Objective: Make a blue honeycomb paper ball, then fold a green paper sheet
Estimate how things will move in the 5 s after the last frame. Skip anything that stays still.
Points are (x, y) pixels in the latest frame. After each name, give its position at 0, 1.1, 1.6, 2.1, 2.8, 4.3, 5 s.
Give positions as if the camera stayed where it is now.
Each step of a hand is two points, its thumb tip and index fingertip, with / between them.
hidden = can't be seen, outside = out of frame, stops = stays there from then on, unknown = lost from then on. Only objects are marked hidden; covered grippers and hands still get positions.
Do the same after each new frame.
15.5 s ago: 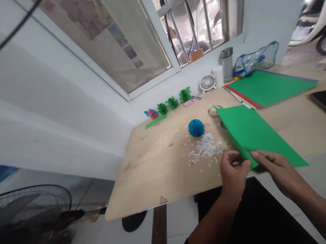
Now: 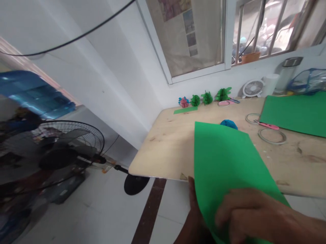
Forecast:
green paper sheet: hidden (218, 173) (208, 168) (207, 165) (206, 157) stops

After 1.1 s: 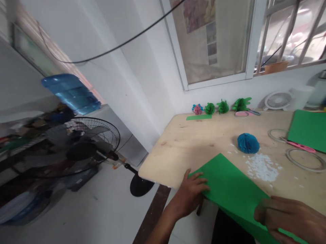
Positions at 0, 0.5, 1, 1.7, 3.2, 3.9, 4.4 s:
green paper sheet: (235, 194) (223, 186) (223, 183) (221, 172) (221, 171) (221, 172) (221, 176)
left hand: (201, 196)/(210, 191) (183, 192)/(190, 198) (183, 184)/(190, 179) (215, 184)/(219, 167) (213, 184)/(218, 170) (214, 181)/(219, 167) (219, 190)/(219, 165)

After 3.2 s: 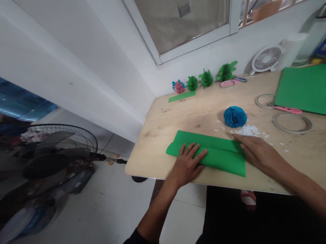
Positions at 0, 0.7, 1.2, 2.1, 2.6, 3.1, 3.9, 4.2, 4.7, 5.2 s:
left hand: (203, 166)/(206, 151) (204, 164)/(207, 149) (209, 171)/(207, 147) (209, 168)/(208, 146) (209, 169)/(208, 146) (208, 168)/(208, 146) (209, 172)/(207, 147) stops
right hand: (241, 147)/(232, 137) (216, 139)/(212, 138) (214, 144)/(211, 142) (215, 145)/(213, 143) (215, 145)/(213, 143) (215, 146)/(213, 143) (241, 160)/(234, 151) (221, 145)/(215, 141) (217, 143)/(209, 140) (214, 140)/(209, 138)

